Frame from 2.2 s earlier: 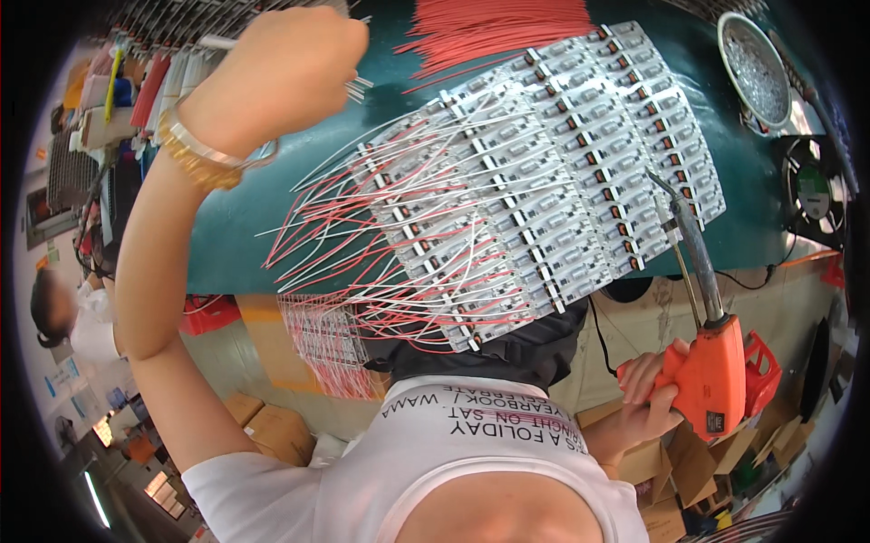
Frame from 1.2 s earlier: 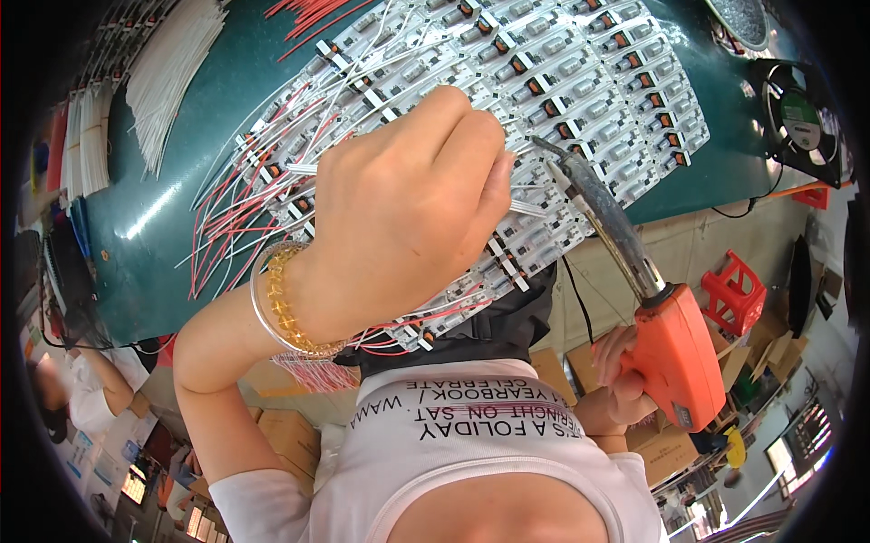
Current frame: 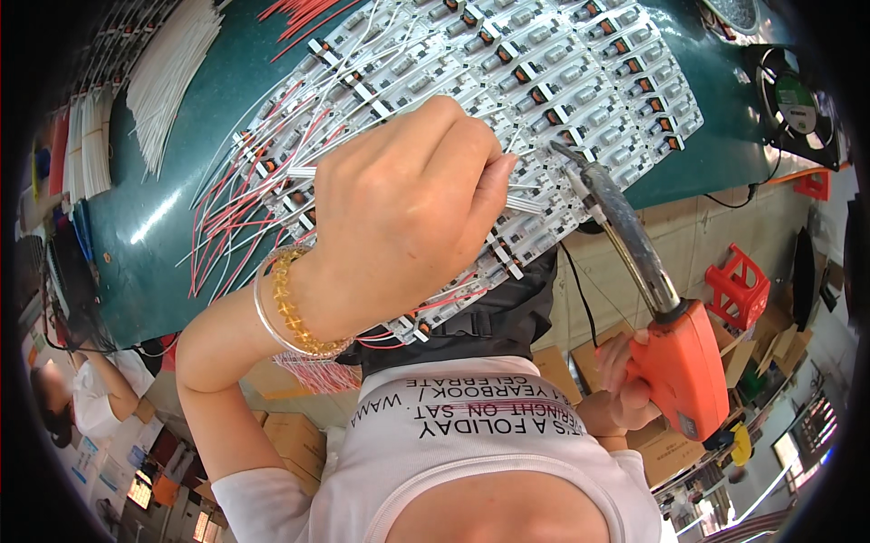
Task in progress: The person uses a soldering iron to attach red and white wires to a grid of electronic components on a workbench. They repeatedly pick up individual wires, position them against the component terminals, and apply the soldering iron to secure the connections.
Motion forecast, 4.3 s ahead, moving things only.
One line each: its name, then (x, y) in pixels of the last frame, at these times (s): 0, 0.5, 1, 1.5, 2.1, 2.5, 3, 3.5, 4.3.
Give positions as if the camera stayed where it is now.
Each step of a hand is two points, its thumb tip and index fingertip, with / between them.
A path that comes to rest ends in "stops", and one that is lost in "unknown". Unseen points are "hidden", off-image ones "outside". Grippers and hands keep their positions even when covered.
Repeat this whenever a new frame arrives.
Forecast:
orange soldering gun: (678, 335) (687, 333) (668, 332) (681, 343) (674, 345) (669, 340) (684, 346) (673, 357) (689, 353)
small bunch of white wires: (514, 200) (519, 202) (532, 200) (528, 200) (546, 209) (545, 206) (552, 209) (563, 216) (561, 233)
left hand: (477, 159)/(471, 161) (485, 176)/(487, 164) (499, 181)/(499, 177) (497, 180)/(497, 176) (513, 192)/(516, 189) (516, 191)/(516, 189) (522, 200)/(524, 196) (534, 208)/(535, 207) (531, 218)/(542, 214)
right hand: (625, 399)/(638, 318) (651, 396)/(645, 306) (625, 396)/(617, 345) (642, 408)/(646, 324) (635, 409)/(643, 330) (618, 405)/(630, 345) (643, 408)/(648, 326) (639, 419)/(642, 339) (649, 414)/(653, 330)

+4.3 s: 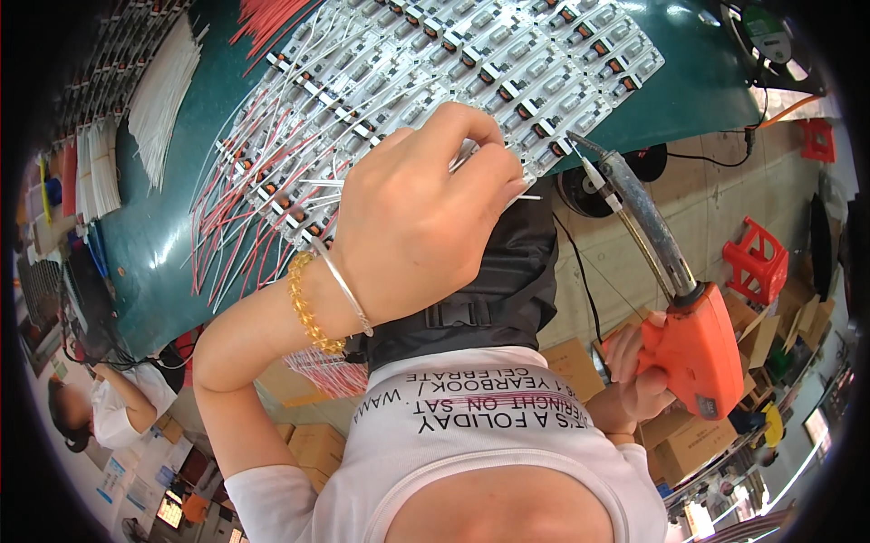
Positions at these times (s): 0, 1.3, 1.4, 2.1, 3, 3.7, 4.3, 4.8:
orange soldering gun: (695, 319) (657, 4) (657, 5) (689, 24) (700, 53) (720, 64) (736, 89) (732, 84)
small bunch of white wires: (523, 194) outside outside outside outside (176, 78) (196, 52) hidden
left hand: (492, 185)/(497, 176) outside outside outside outside (179, 80)/(172, 79) (191, 57)/(185, 61) outside
right hand: (654, 390)/(654, 298) (670, 47)/(638, 56) (668, 48)/(637, 58) (688, 76)/(661, 63) (683, 118)/(669, 88) (725, 153)/(679, 84) (728, 176)/(686, 102) (724, 180)/(684, 99)

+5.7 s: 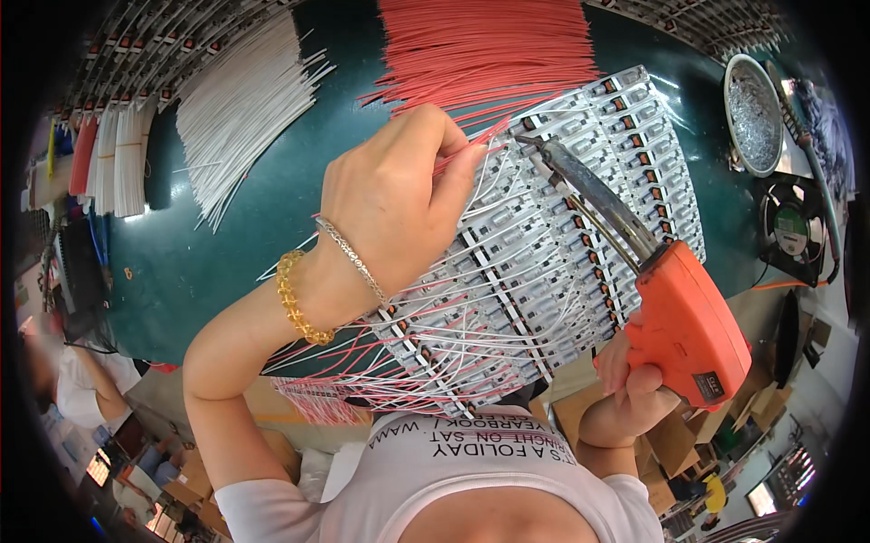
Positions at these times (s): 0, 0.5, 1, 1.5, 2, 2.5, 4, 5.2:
orange soldering gun: (678, 291) (680, 294) (689, 317) (663, 311) (672, 318) (685, 339) (655, 331) (716, 365)
small bunch of red wires: (455, 155) (458, 156) (461, 179) (467, 187) (466, 187) (468, 203) (487, 192) (499, 214)
left hand: (466, 155)/(446, 154) (468, 156)/(448, 154) (480, 175)/(465, 183) (483, 182)/(467, 192) (478, 179)/(467, 182) (491, 201)/(478, 202) (493, 190)/(482, 197) (497, 214)/(488, 219)
right hand: (647, 377)/(644, 306) (639, 384)/(645, 306) (659, 393)/(647, 318) (616, 390)/(632, 326) (636, 396)/(638, 321) (646, 409)/(640, 327) (609, 393)/(611, 344) (675, 424)/(675, 343)

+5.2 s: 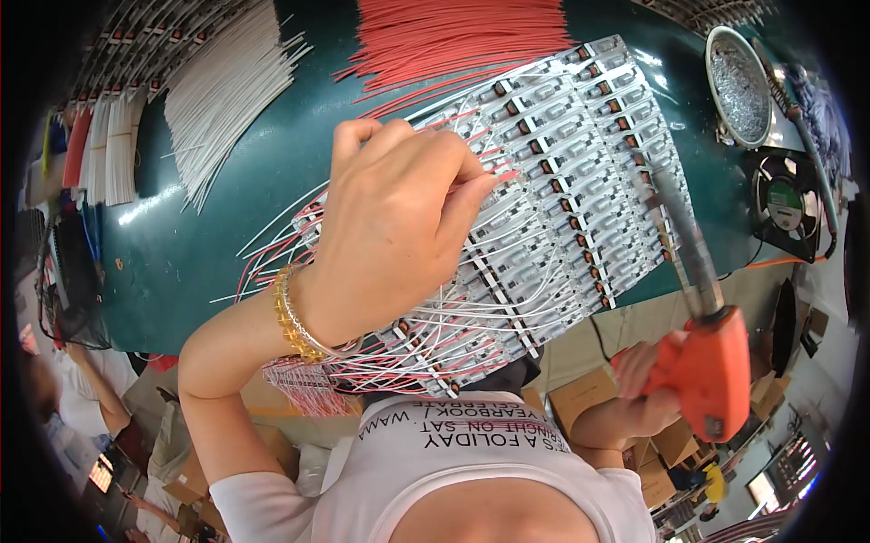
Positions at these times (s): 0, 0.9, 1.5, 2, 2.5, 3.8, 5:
orange soldering gun: (712, 339) (661, 330) (651, 337) (653, 347) (651, 359) (646, 360) (659, 353)
small bunch of red wires: (476, 182) (480, 180) (494, 189) (494, 190) (512, 201) (533, 227) (537, 219)
left hand: (473, 182)/(464, 187) (475, 179)/(469, 188) (483, 193)/(483, 198) (483, 193)/(481, 199) (496, 205)/(494, 207) (515, 229)/(514, 234) (525, 223)/(518, 233)
right hand: (673, 402)/(669, 317) (635, 384)/(626, 317) (616, 390)/(604, 353) (607, 405)/(593, 368) (617, 417)/(602, 360) (608, 421)/(611, 366) (631, 385)/(631, 342)

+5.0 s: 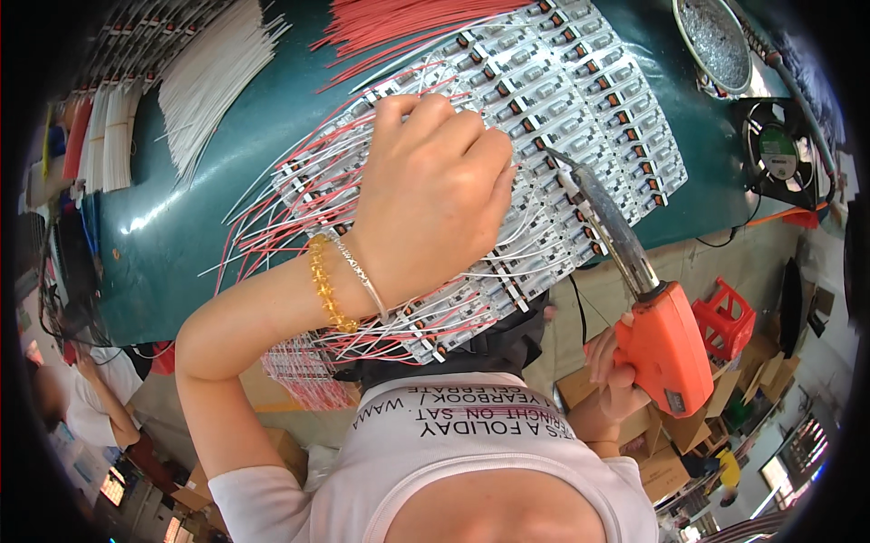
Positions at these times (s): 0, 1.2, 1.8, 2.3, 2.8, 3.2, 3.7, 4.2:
orange soldering gun: (662, 319) (675, 348) (643, 335) (663, 344) (646, 345) (650, 347) (654, 344) (668, 340)
few white wires: hidden (432, 228) (436, 232) (433, 235) (466, 252) (450, 241) (429, 228) (431, 207)
left hand: (503, 171)/(496, 179) (452, 222)/(441, 219) (461, 227)/(450, 227) (463, 230)/(457, 231) (469, 242)/(471, 249) unknown
right hand: (634, 354)/(632, 311) (633, 406)/(635, 321) (604, 394)/(604, 355) (633, 400)/(624, 326) (615, 406)/(614, 362) (611, 409)/(616, 358) (616, 405)/(616, 347) (629, 398)/(628, 328)

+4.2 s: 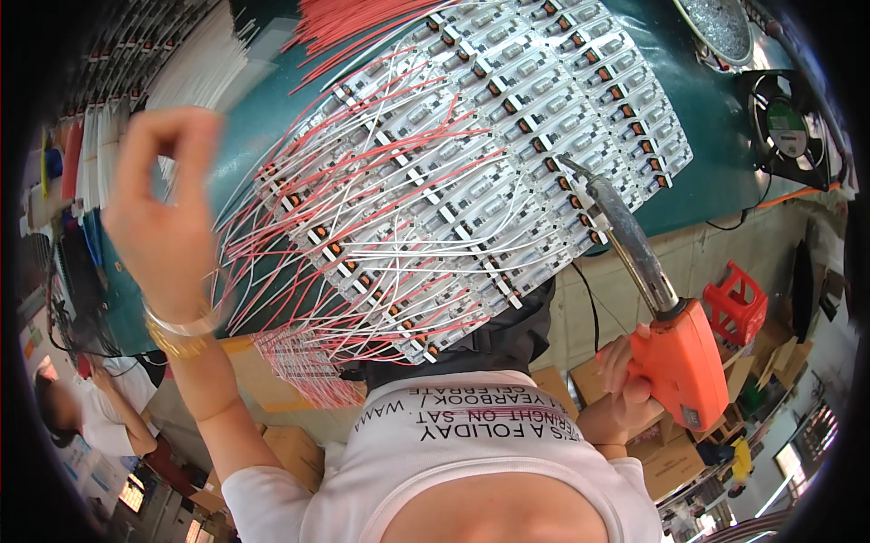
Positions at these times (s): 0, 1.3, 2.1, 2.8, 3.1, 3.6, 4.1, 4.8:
orange soldering gun: (678, 334) (695, 319) (673, 332) (673, 333) (687, 344) (660, 341) (675, 344) (660, 356)
small bunch of red wires: hidden (404, 85) (445, 197) (466, 187) (464, 206) (465, 225) (469, 224) (501, 222)
left hand: (225, 125)/(216, 124) (390, 89)/(382, 90) (456, 191)/(450, 189) (459, 188)/(453, 190) (464, 201)/(462, 198) (472, 217)/(467, 215) (474, 219)/(469, 217) (484, 220)/(485, 219)
right hand: (636, 398)/(636, 321) (648, 386)/(649, 298) (631, 398)/(637, 338) (635, 399)/(635, 321) (648, 405)/(642, 318) (618, 404)/(625, 351) (637, 404)/(637, 323) (619, 408)/(615, 374)

